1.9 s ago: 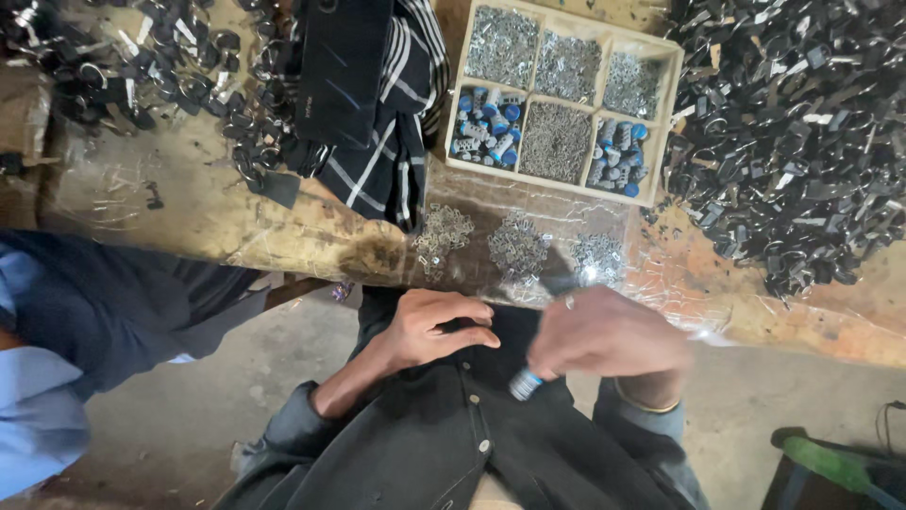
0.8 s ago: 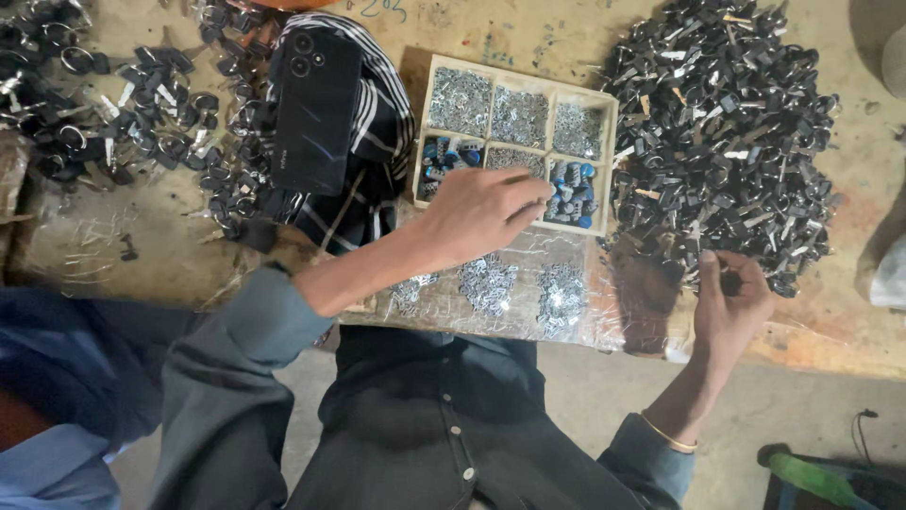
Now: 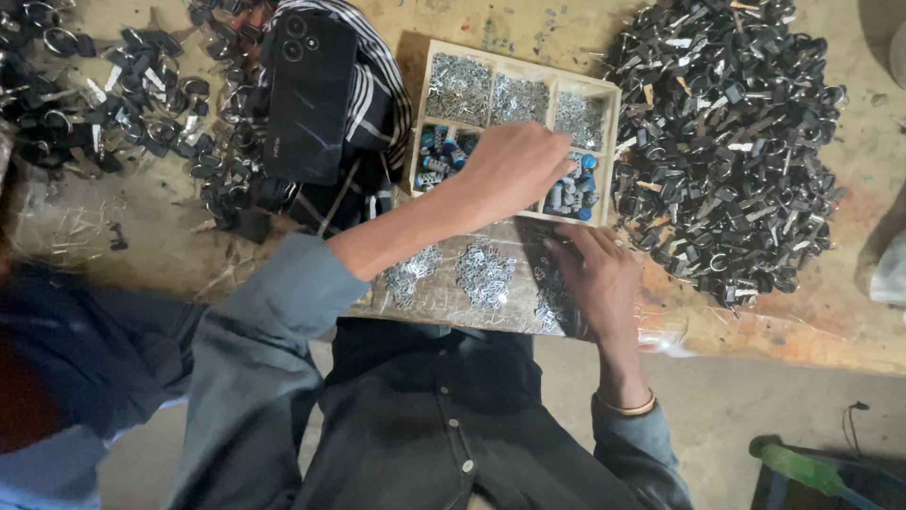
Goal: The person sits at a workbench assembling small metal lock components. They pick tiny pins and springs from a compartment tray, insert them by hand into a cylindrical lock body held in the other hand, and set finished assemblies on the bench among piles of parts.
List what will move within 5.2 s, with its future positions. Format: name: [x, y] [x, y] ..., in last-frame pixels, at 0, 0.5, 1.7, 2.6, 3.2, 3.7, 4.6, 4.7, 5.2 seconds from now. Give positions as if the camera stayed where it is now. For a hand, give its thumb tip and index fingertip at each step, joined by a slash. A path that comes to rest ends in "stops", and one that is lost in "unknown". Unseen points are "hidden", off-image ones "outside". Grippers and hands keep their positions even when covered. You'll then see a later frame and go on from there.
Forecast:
blue-capped lock cylinder: hidden [617, 89] [470, 167] [477, 179] [489, 175] stops
left hand: [569, 166]/[546, 164] [601, 103]/[608, 83] [476, 185]/[473, 160] [477, 195]/[474, 171] [483, 192]/[482, 170] [485, 187]/[480, 164] [476, 183]/[481, 163] [476, 183]/[481, 163] [477, 188]/[474, 167]
right hand: [549, 247]/[562, 232] [631, 141]/[636, 121] [496, 170]/[489, 156] [494, 192]/[488, 179] [507, 180]/[508, 168] [496, 177]/[495, 164] [505, 174]/[506, 163] stops

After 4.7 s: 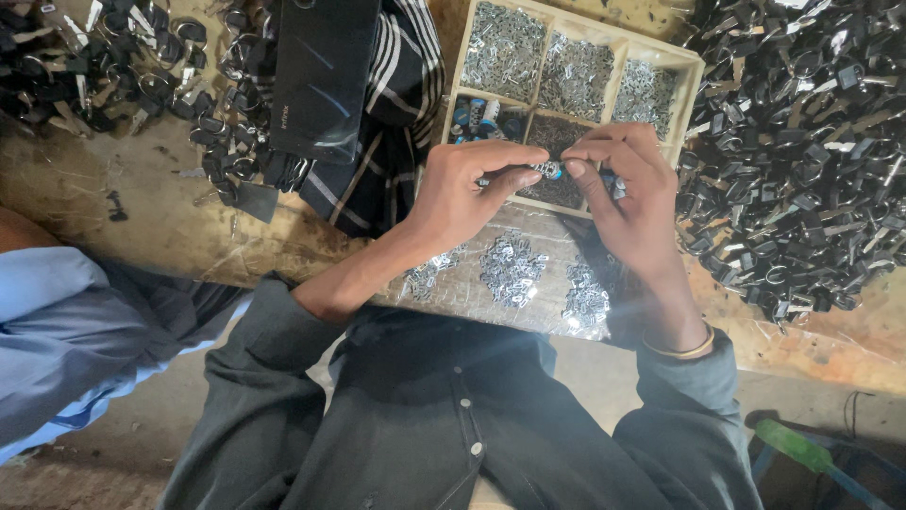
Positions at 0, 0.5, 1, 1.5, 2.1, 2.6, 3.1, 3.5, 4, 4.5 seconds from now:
left hand: [536, 177]/[545, 154] [534, 182]/[535, 158] [539, 181]/[539, 161] [539, 184]/[542, 164] [537, 182]/[537, 162] [535, 181]/[538, 161] [534, 181]/[537, 163] [533, 194]/[536, 175] [537, 186]/[537, 168] [532, 177]/[533, 159]
right hand: [571, 164]/[574, 152] [571, 165]/[571, 158] [566, 168]/[569, 158] [574, 173]/[574, 164] [564, 167]/[562, 158] [561, 168]/[561, 161] [557, 173]/[559, 162] [552, 182]/[549, 169] [570, 164]/[566, 141] [603, 209]/[608, 197]

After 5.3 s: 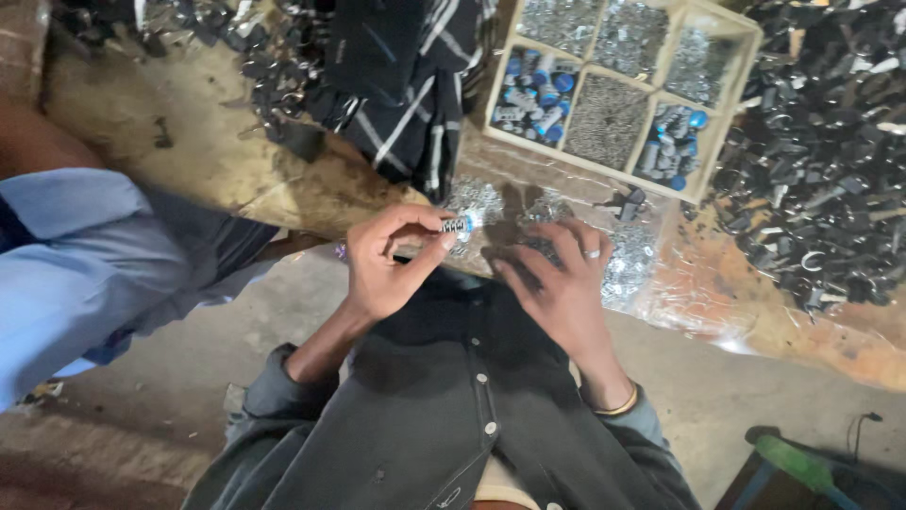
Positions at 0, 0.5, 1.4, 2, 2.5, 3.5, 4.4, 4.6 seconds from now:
blue-capped lock cylinder: [456, 224] [454, 259] [507, 279] [516, 279] [512, 278] [512, 274] [517, 284] [519, 286]
left hand: [446, 238]/[439, 222] [443, 269]/[438, 253] [494, 294]/[496, 274] [505, 293]/[503, 277] [501, 292]/[501, 274] [503, 290]/[500, 273] [504, 298]/[505, 282] [511, 301]/[510, 288]
right hand: [502, 269]/[511, 251] [486, 286]/[481, 270] [519, 288]/[533, 268] [584, 279]/[604, 254] [564, 300]/[594, 274] [536, 291]/[540, 289] [525, 295]/[547, 288] [530, 304]/[530, 287]

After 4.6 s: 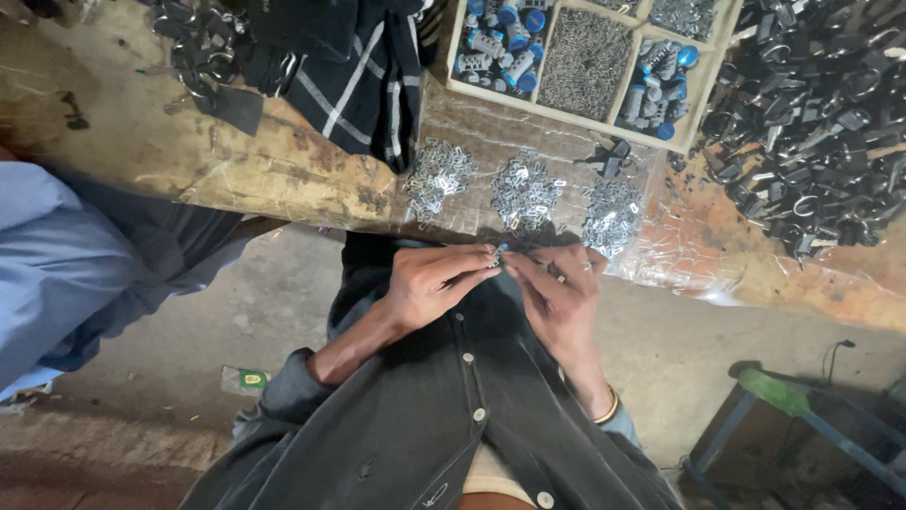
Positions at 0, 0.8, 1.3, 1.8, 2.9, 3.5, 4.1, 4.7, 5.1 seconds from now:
blue-capped lock cylinder: [498, 255] [482, 240] [482, 238] [482, 242] [469, 242] [451, 239] [476, 239] [485, 263] [479, 247]
left hand: [491, 272]/[489, 258] [474, 258]/[468, 240] [473, 256]/[469, 239] [469, 259]/[470, 243] [461, 260]/[457, 243] [444, 257]/[437, 240] [466, 259]/[462, 239] [474, 280]/[473, 268] [468, 264]/[464, 246]
right hand: [512, 273]/[510, 255] [550, 267]/[557, 255] [540, 266]/[542, 261] [492, 259]/[511, 251] [477, 260]/[479, 250] [494, 247]/[499, 220] [505, 259]/[507, 249] [500, 275]/[502, 255] [516, 266]/[520, 246]

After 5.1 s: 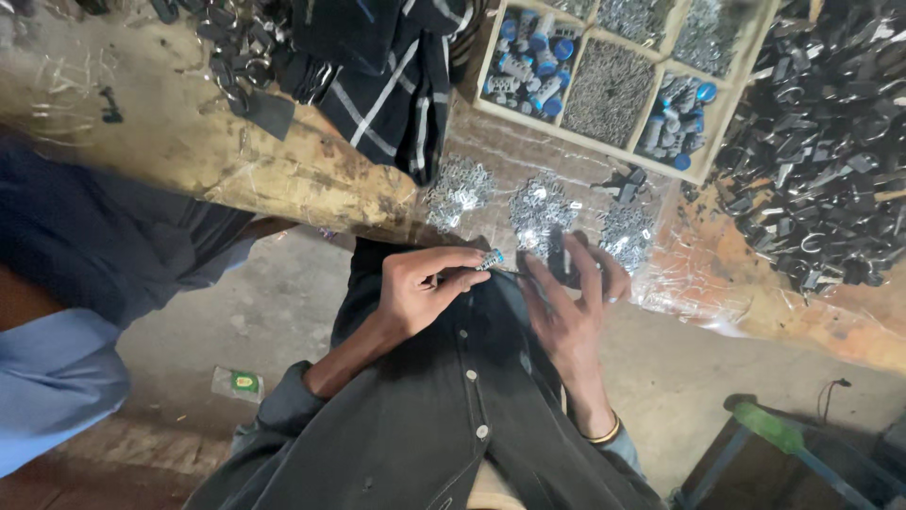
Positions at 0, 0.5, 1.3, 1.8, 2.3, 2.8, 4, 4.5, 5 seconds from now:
blue-capped lock cylinder: [490, 261] [492, 257] [503, 298] [499, 286] [507, 278] [505, 318] hidden hidden hidden
black-headed keys on ring: [626, 183] [626, 183] [626, 183] [634, 184] [579, 278] [531, 318] hidden hidden hidden
black-headed keys on ring: hidden hidden hidden hidden hidden hidden [779, 284] [646, 193] [654, 183]
left hand: [478, 277]/[475, 259] [484, 274]/[478, 255] [503, 304]/[512, 286] [493, 289]/[502, 273] [506, 282]/[513, 266] [499, 317]/[500, 297] outside [687, 140]/[710, 103] [666, 101]/[675, 96]
right hand: [526, 282]/[532, 262] [508, 279]/[508, 271] [573, 253]/[598, 225] [622, 215]/[645, 187] [571, 286]/[580, 266] [538, 326]/[538, 318] [771, 267]/[765, 285] [633, 213]/[653, 198] [659, 191]/[681, 170]

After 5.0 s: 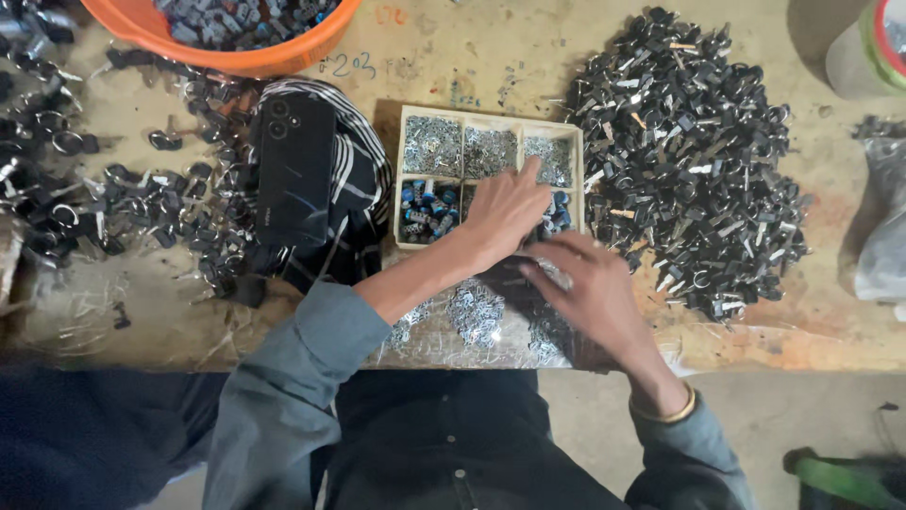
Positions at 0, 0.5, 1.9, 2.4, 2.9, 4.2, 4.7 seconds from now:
blue-capped lock cylinder: hidden [538, 190] [466, 215] [465, 218] [467, 214] [471, 222] [469, 226]
left hand: [524, 208]/[529, 203] [535, 192]/[533, 182] [464, 227]/[463, 204] [467, 228]/[463, 208] [466, 227]/[462, 206] [469, 234]/[467, 215] [469, 235]/[465, 218]
right hand: [530, 268]/[538, 250] [545, 194]/[544, 183] [485, 217]/[477, 212] [481, 214]/[475, 206] [480, 213]/[474, 203] [484, 216]/[480, 213] [478, 221]/[473, 218]

